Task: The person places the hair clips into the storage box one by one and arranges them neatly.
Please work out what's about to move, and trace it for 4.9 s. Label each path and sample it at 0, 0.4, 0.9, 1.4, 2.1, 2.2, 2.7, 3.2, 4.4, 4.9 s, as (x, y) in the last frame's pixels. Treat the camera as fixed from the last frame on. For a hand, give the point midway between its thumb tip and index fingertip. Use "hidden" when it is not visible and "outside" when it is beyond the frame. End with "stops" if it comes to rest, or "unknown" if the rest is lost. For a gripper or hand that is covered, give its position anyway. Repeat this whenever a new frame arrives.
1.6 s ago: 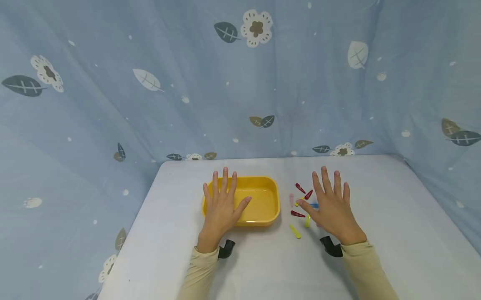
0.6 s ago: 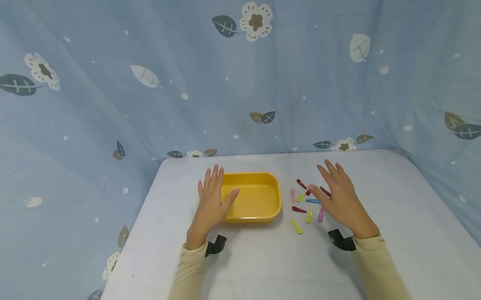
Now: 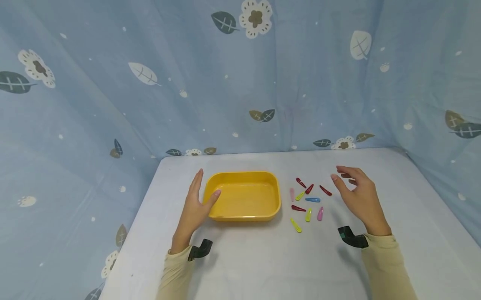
left hand: (208, 181) (208, 185) (209, 190) (212, 194) (212, 200) (212, 200) (216, 197) stops
right hand: (335, 173) (340, 175) (340, 178) (339, 182) (334, 188) (335, 188) (333, 189) (332, 195) stops

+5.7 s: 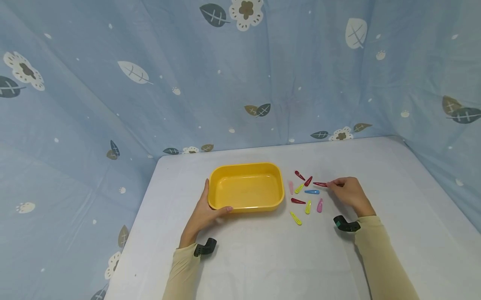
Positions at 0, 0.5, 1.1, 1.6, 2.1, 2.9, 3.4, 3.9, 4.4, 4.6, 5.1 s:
red hair clip: (320, 184) (318, 181) (309, 177) (298, 175) (286, 173) (265, 170) (257, 169) (248, 170) (239, 171) (237, 171) (231, 174)
right hand: (329, 186) (326, 182) (317, 178) (306, 176) (294, 173) (272, 169) (264, 169) (254, 170) (245, 171) (241, 171) (236, 175)

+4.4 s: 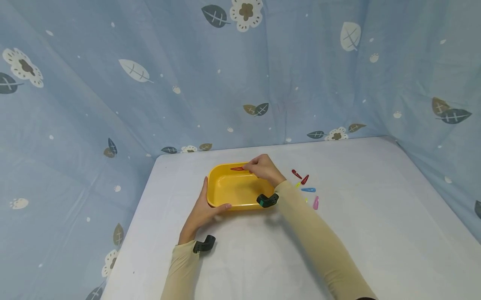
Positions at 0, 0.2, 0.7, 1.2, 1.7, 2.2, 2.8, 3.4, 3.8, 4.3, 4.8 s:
red hair clip: (238, 169) (235, 169) (230, 172) (227, 175) (226, 178) (226, 179) stops
right hand: (243, 169) (240, 169) (234, 173) (231, 176) (232, 179) (232, 179) (232, 180) (232, 180) (232, 179) (234, 173) (242, 168)

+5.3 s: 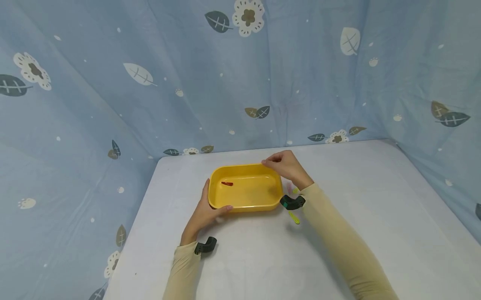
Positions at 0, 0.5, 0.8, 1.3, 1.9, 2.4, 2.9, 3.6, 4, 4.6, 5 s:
right hand: (263, 164) (284, 165) (297, 169) (311, 177) (318, 184) (319, 189) (318, 193) (317, 195) (317, 194) stops

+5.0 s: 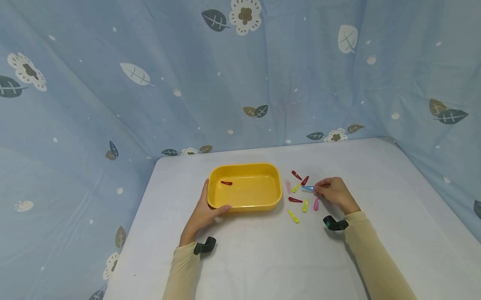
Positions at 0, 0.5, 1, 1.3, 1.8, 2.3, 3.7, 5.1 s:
blue hair clip: (308, 188) (307, 186) (303, 183) (299, 180) (293, 177) (285, 174) (267, 172) (245, 172)
right hand: (315, 190) (313, 186) (309, 183) (306, 180) (299, 177) (292, 175) (271, 171) (249, 171)

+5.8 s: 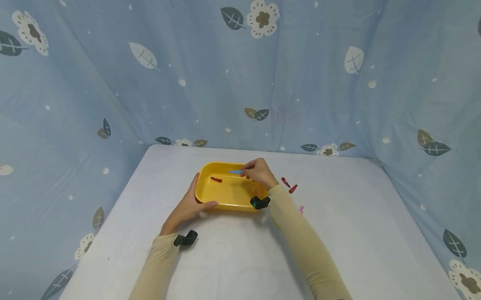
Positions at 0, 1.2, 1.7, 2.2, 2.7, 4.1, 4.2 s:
blue hair clip: (236, 172) (232, 177) (232, 178) stops
right hand: (239, 172) (235, 178) (234, 179) (234, 180) stops

